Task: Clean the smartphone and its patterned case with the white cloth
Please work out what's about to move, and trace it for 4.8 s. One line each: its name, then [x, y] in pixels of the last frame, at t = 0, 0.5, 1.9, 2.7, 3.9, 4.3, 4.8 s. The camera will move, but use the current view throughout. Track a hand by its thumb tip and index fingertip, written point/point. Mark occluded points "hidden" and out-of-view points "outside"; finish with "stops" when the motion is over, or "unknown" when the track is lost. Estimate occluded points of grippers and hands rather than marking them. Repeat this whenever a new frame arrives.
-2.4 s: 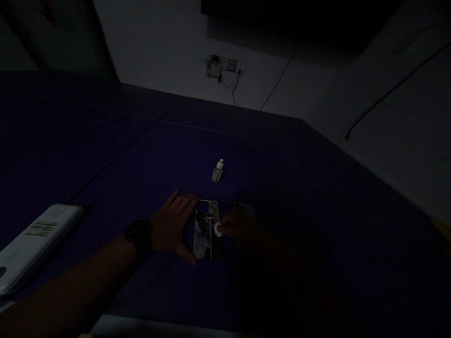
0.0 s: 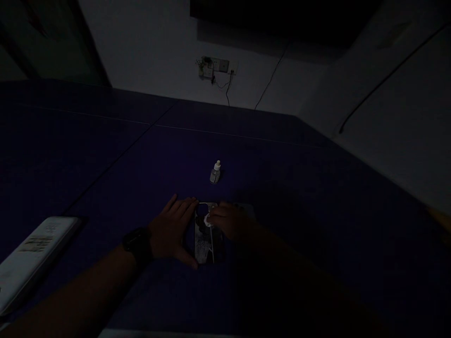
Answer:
small white cloth: [209, 220] [215, 218] [215, 214] [205, 226] [211, 203] [210, 206] [211, 212]
right hand: [212, 223]/[208, 225] [218, 223]/[213, 226] [219, 218]/[215, 220] [209, 230]/[204, 230] [217, 209]/[208, 206] [218, 211]/[207, 208] [218, 217]/[207, 216]

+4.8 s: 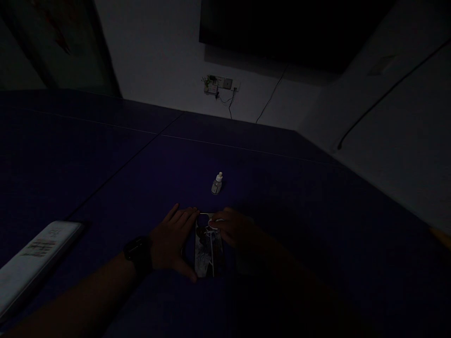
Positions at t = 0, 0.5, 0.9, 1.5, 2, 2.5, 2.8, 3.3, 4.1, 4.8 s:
small white cloth: [211, 223] [217, 225] [217, 224] [212, 216] [210, 221] [212, 225] [212, 222] [210, 224] [206, 228] [207, 233]
right hand: [219, 229]/[208, 227] [222, 230]/[211, 230] [222, 229]/[210, 228] [223, 220]/[209, 215] [220, 225]/[206, 223] [219, 229]/[208, 232] [222, 225]/[207, 225] unknown

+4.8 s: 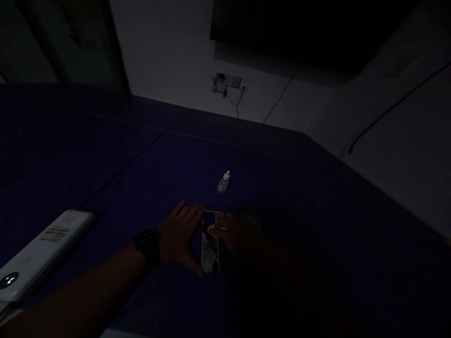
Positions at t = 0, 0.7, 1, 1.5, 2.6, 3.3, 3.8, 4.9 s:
small white cloth: [212, 230] [206, 235] [205, 229] [203, 236] [208, 227] [212, 237] [213, 230] [206, 241]
right hand: [214, 237]/[204, 234] [210, 242]/[201, 238] [212, 239]/[202, 233] [208, 246]/[199, 240] [214, 237]/[203, 230] [219, 249]/[205, 239] [221, 245]/[207, 234] [210, 247]/[200, 242]

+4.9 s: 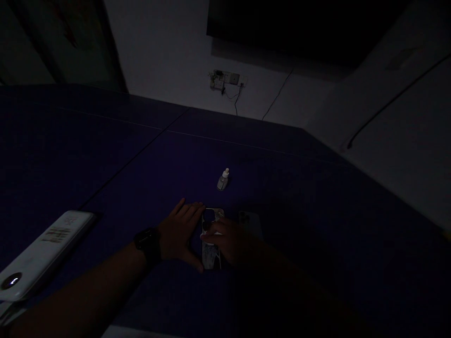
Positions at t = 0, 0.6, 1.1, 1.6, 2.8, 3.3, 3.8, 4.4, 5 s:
small white cloth: [206, 238] [212, 241] [208, 241] [201, 251] [223, 235] [214, 239] [209, 239] [205, 248] [208, 261]
left hand: [202, 271]/[208, 209] [202, 269]/[208, 209] [201, 269]/[208, 208] [203, 269]/[207, 208] [212, 268]/[212, 206] [204, 275]/[209, 205] stops
right hand: [210, 243]/[200, 239] [216, 247]/[204, 242] [212, 250]/[202, 246] [210, 258]/[198, 255] [232, 243]/[218, 238] [220, 248]/[206, 242] [214, 247]/[202, 244] [210, 254]/[199, 253] [212, 265]/[203, 270]

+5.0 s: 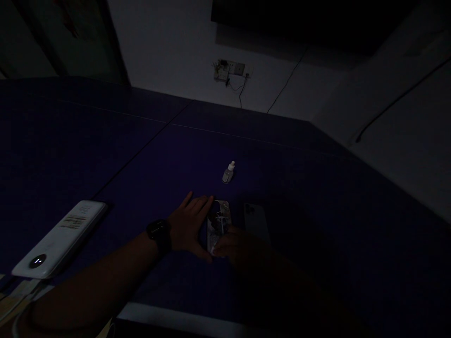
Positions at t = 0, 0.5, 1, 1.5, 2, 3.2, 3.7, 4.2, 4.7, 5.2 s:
small white cloth: [215, 250] [221, 242] [230, 243] [231, 250] [227, 244] [230, 233] [230, 230] [229, 215] [222, 201] [225, 248]
right hand: [219, 253]/[211, 257] [223, 249]/[213, 249] [240, 247]/[226, 248] [238, 255]/[227, 260] [237, 251]/[225, 256] [237, 239]/[224, 242] [236, 235]/[223, 237] [241, 221]/[225, 216] [227, 207]/[217, 207] [230, 260]/[220, 256]

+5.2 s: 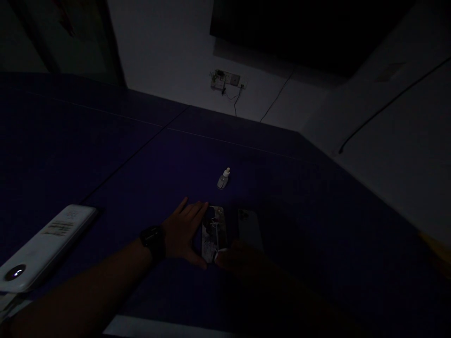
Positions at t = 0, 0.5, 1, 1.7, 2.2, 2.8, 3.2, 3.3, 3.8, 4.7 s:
small white cloth: [219, 254] [216, 211] [221, 236] [218, 232] [216, 208] [224, 255] [220, 219] [218, 209] [219, 221] [219, 207]
right hand: [224, 267]/[214, 263] [224, 216]/[212, 213] [228, 244]/[216, 242] [226, 237]/[215, 235] [224, 213]/[213, 213] [233, 268]/[219, 264] [229, 225]/[217, 222] [227, 215]/[215, 214] [229, 229]/[217, 225] [227, 212]/[216, 210]

